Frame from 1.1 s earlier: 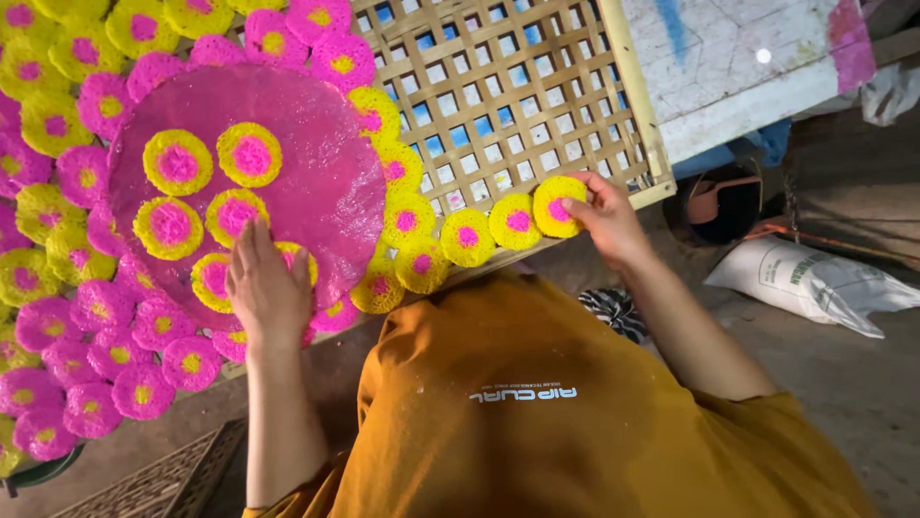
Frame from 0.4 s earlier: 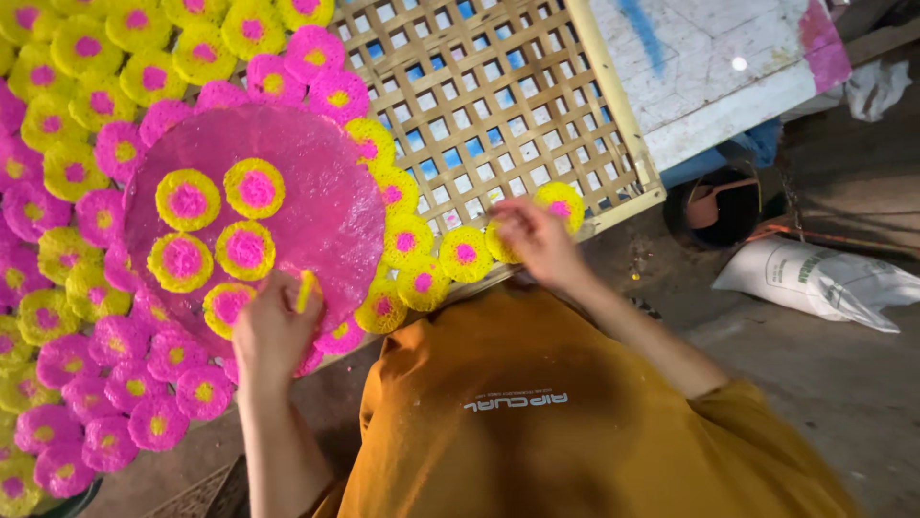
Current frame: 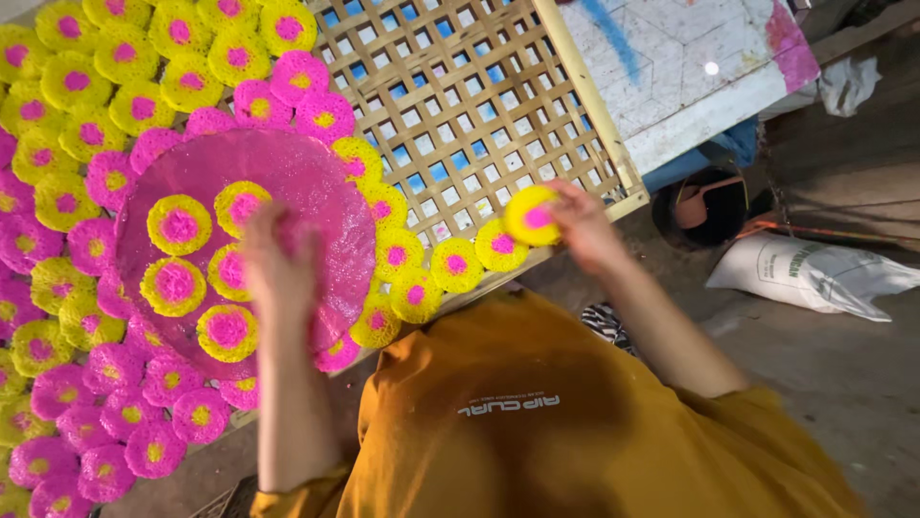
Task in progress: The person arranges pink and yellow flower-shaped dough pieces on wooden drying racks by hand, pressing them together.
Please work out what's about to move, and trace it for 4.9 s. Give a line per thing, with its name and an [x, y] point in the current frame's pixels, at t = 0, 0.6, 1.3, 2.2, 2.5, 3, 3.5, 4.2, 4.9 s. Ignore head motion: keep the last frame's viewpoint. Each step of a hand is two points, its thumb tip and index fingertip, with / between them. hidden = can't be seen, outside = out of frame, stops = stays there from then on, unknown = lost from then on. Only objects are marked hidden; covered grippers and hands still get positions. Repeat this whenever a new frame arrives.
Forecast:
yellow dough disc with pink center: [535, 216] [586, 187] [582, 186] [612, 200] stops
yellow dough disc with pink center: [178, 224] [178, 213] [203, 200] [428, 219] [420, 230] [418, 254] [426, 254] outside outside
yellow dough disc with pink center: [244, 210] [244, 210] [244, 210] [244, 210] [244, 210] [244, 210] [251, 218] [366, 114] [359, 30]
left hand: [321, 241]/[287, 217] [173, 211]/[131, 208] [192, 205]/[176, 205] [394, 233]/[386, 214] [378, 260]/[368, 242] [231, 271]/[189, 259] [242, 239]/[206, 233] [350, 111]/[334, 91] [369, 24]/[347, 13]
right hand: [541, 211]/[534, 192] [593, 183]/[604, 155] [594, 189]/[606, 170] [480, 209]/[475, 188] [432, 227]/[431, 206] [427, 248]/[423, 225] [432, 250]/[428, 220] outside outside

